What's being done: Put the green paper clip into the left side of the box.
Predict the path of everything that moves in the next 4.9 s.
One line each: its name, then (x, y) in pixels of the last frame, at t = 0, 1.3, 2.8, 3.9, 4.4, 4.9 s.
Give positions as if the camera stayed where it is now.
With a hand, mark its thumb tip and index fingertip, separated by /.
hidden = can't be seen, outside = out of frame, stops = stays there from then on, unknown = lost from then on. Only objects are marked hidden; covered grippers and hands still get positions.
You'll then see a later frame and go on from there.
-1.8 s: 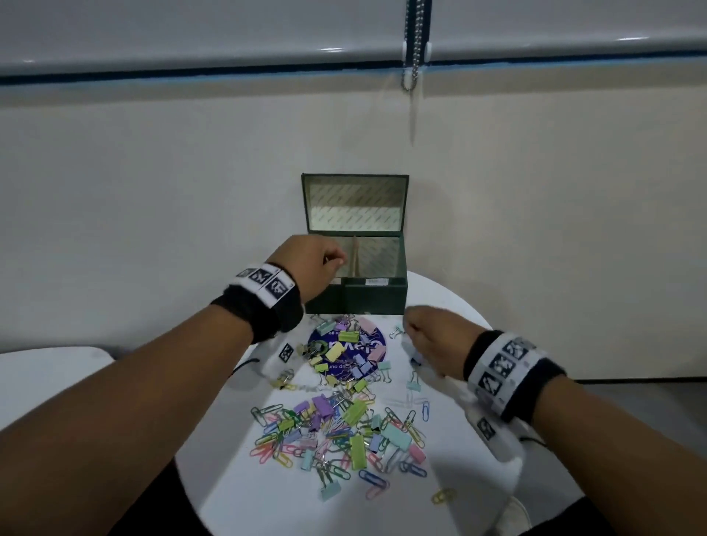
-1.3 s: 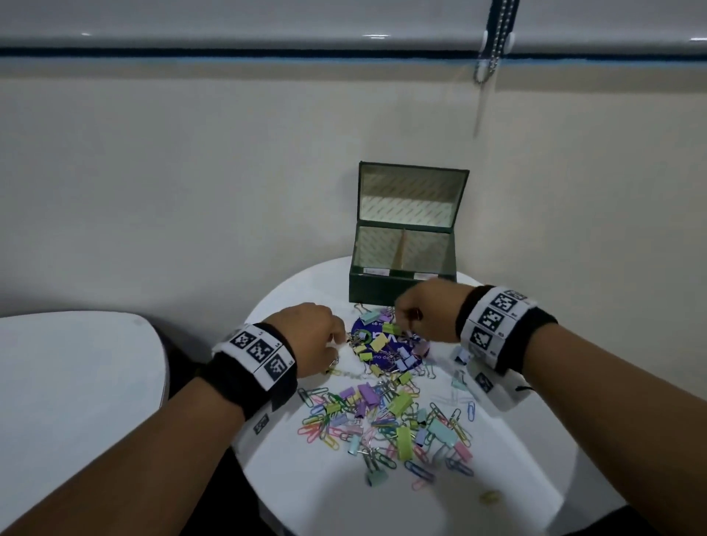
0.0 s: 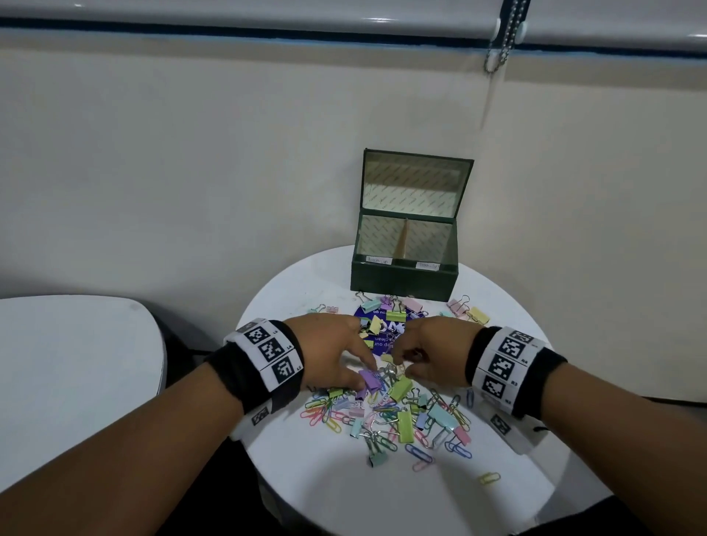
left hand: (372, 384)/(381, 366) (370, 369)/(372, 371) (430, 240)/(428, 244) (334, 377)/(339, 375) (320, 345)/(319, 334) (318, 324)/(329, 319)
right hand: (405, 371)/(394, 364) (433, 238)/(427, 232) (474, 351)/(475, 354) (412, 367)/(407, 368) (402, 349)/(412, 362) (413, 376)/(421, 369)

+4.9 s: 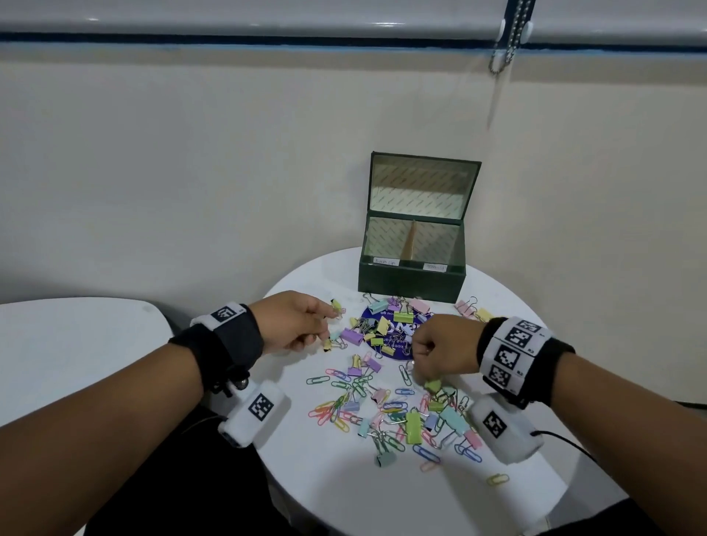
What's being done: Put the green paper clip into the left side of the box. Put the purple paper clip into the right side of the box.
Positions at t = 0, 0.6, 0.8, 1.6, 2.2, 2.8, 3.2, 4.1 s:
left hand: (325, 325)/(335, 320) (328, 375)/(327, 382) (334, 365)/(332, 372) (430, 236)/(431, 236) (436, 243)/(420, 250) (357, 339)/(371, 321) (340, 306)/(345, 298) (351, 358)/(359, 347)
right hand: (419, 377)/(427, 370) (412, 381)/(407, 387) (415, 348)/(418, 351) (462, 234)/(442, 226) (441, 316)/(432, 318) (419, 328)/(414, 329) (411, 336)/(412, 332) (402, 367)/(405, 372)

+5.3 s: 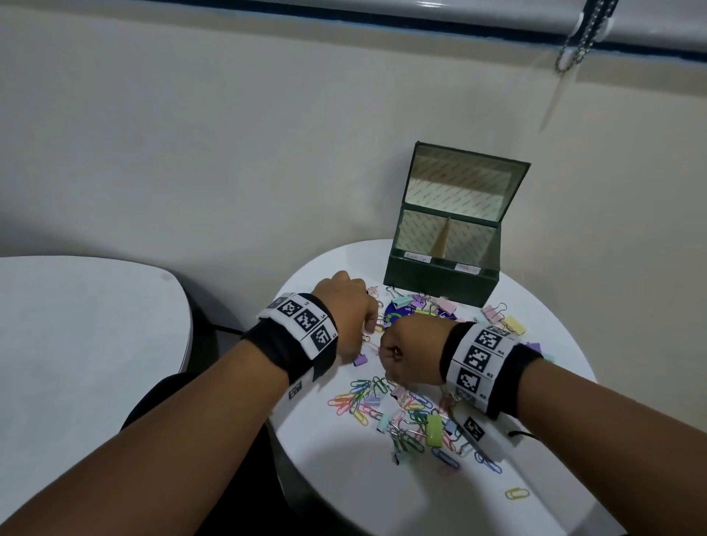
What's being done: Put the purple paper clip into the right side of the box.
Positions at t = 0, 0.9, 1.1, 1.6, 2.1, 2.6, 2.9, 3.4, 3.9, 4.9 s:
green paper clip: hidden (497, 258) (487, 219) hidden hidden hidden hidden hidden hidden hidden
bunch of colored paper clips: hidden hidden hidden hidden (361, 395) (366, 392) (364, 373) (455, 248) hidden hidden
left hand: (356, 351)/(370, 332) (384, 341)/(399, 357) (378, 363)/(387, 369) (380, 375)/(375, 379) (383, 344)/(385, 337) (367, 394)/(370, 384) (356, 364)/(363, 367) (442, 251)/(445, 247) (465, 245)/(467, 241) (355, 388)/(364, 388)
right hand: (386, 366)/(391, 371) (493, 252)/(497, 255) (492, 224)/(487, 224) (485, 368)/(496, 372) (495, 452)/(474, 405) (494, 419)/(489, 415) (503, 406)/(516, 405) (503, 249)/(510, 247) (532, 356)/(540, 362) (512, 382)/(509, 394)

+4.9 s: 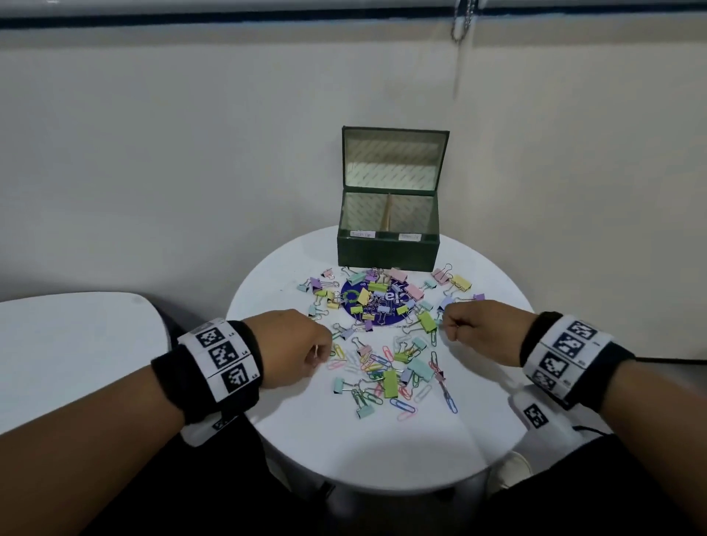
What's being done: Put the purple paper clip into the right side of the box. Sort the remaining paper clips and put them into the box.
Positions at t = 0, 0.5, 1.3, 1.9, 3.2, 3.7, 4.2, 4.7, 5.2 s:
yellow paper clip: hidden (306, 367) (306, 367) (306, 367) (306, 367) (306, 367) (306, 367) (306, 367) (355, 283)
left hand: (314, 361)/(324, 360) (294, 299)/(305, 287) (327, 353)/(322, 361) (339, 349)/(340, 355) (336, 267)/(342, 266) (314, 341)/(294, 344) (315, 340)/(331, 326) (297, 306)/(308, 316) (316, 355)/(314, 358)
right hand: (456, 329)/(453, 341) (446, 325)/(442, 330) (440, 345)/(450, 346) (420, 220)/(407, 207) (448, 309)/(458, 320) (454, 336)/(455, 341) (458, 318)/(461, 319) (428, 338)/(423, 336) (406, 328)/(399, 333)

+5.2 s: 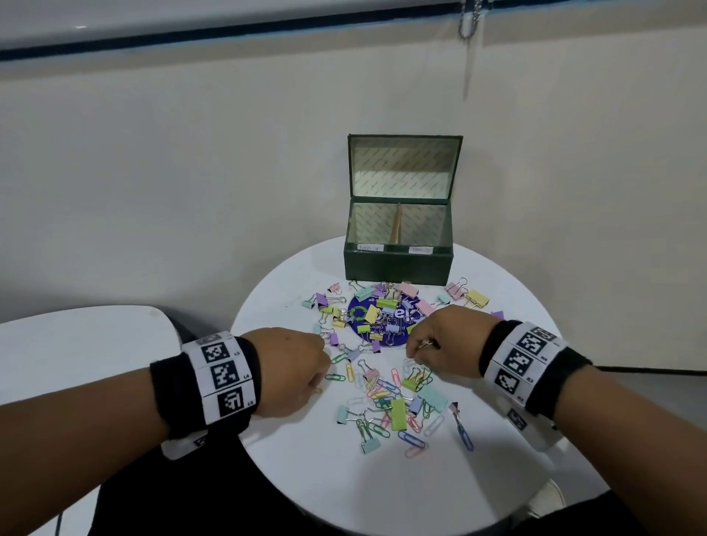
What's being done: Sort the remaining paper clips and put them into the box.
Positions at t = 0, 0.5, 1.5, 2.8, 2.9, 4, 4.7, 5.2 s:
yellow paper clip: (360, 300) (403, 223) hidden hidden hidden hidden hidden hidden
left hand: (316, 382)/(315, 384) (404, 222)/(404, 228) (346, 360)/(339, 356) (345, 351)/(340, 356) (344, 345)/(348, 350) (354, 379)/(360, 366) (350, 371)/(347, 373) (349, 304)/(345, 310)
right hand: (413, 351)/(407, 355) (412, 356)/(409, 360) (417, 239)/(402, 221) (419, 354)/(436, 351) (417, 366)/(432, 359) (422, 377)/(421, 373) (429, 229)/(428, 235) (444, 271)/(434, 273)

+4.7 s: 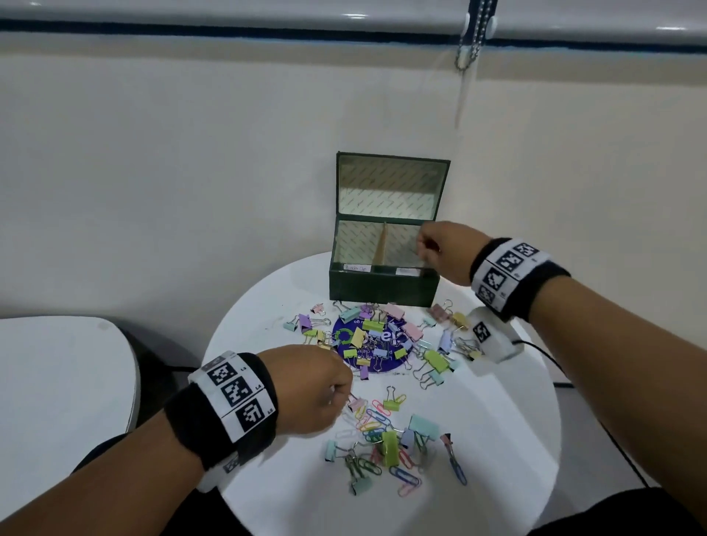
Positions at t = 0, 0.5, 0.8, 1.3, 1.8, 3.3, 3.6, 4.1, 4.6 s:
left hand: (341, 401)/(338, 402) (341, 328)/(336, 334) (397, 244)/(392, 250) (411, 245)/(411, 247) (379, 353)/(387, 349) (358, 414)/(367, 398) (358, 400)/(367, 374) (353, 380)/(355, 385) (410, 245)/(414, 245)
right hand: (421, 252)/(421, 257) (436, 295)/(426, 297) (433, 343)/(413, 341) (403, 344)/(393, 341) (399, 358)/(386, 344) (394, 388)/(394, 387) (398, 397)/(395, 383) (395, 401)/(412, 388) (413, 363)/(415, 366)

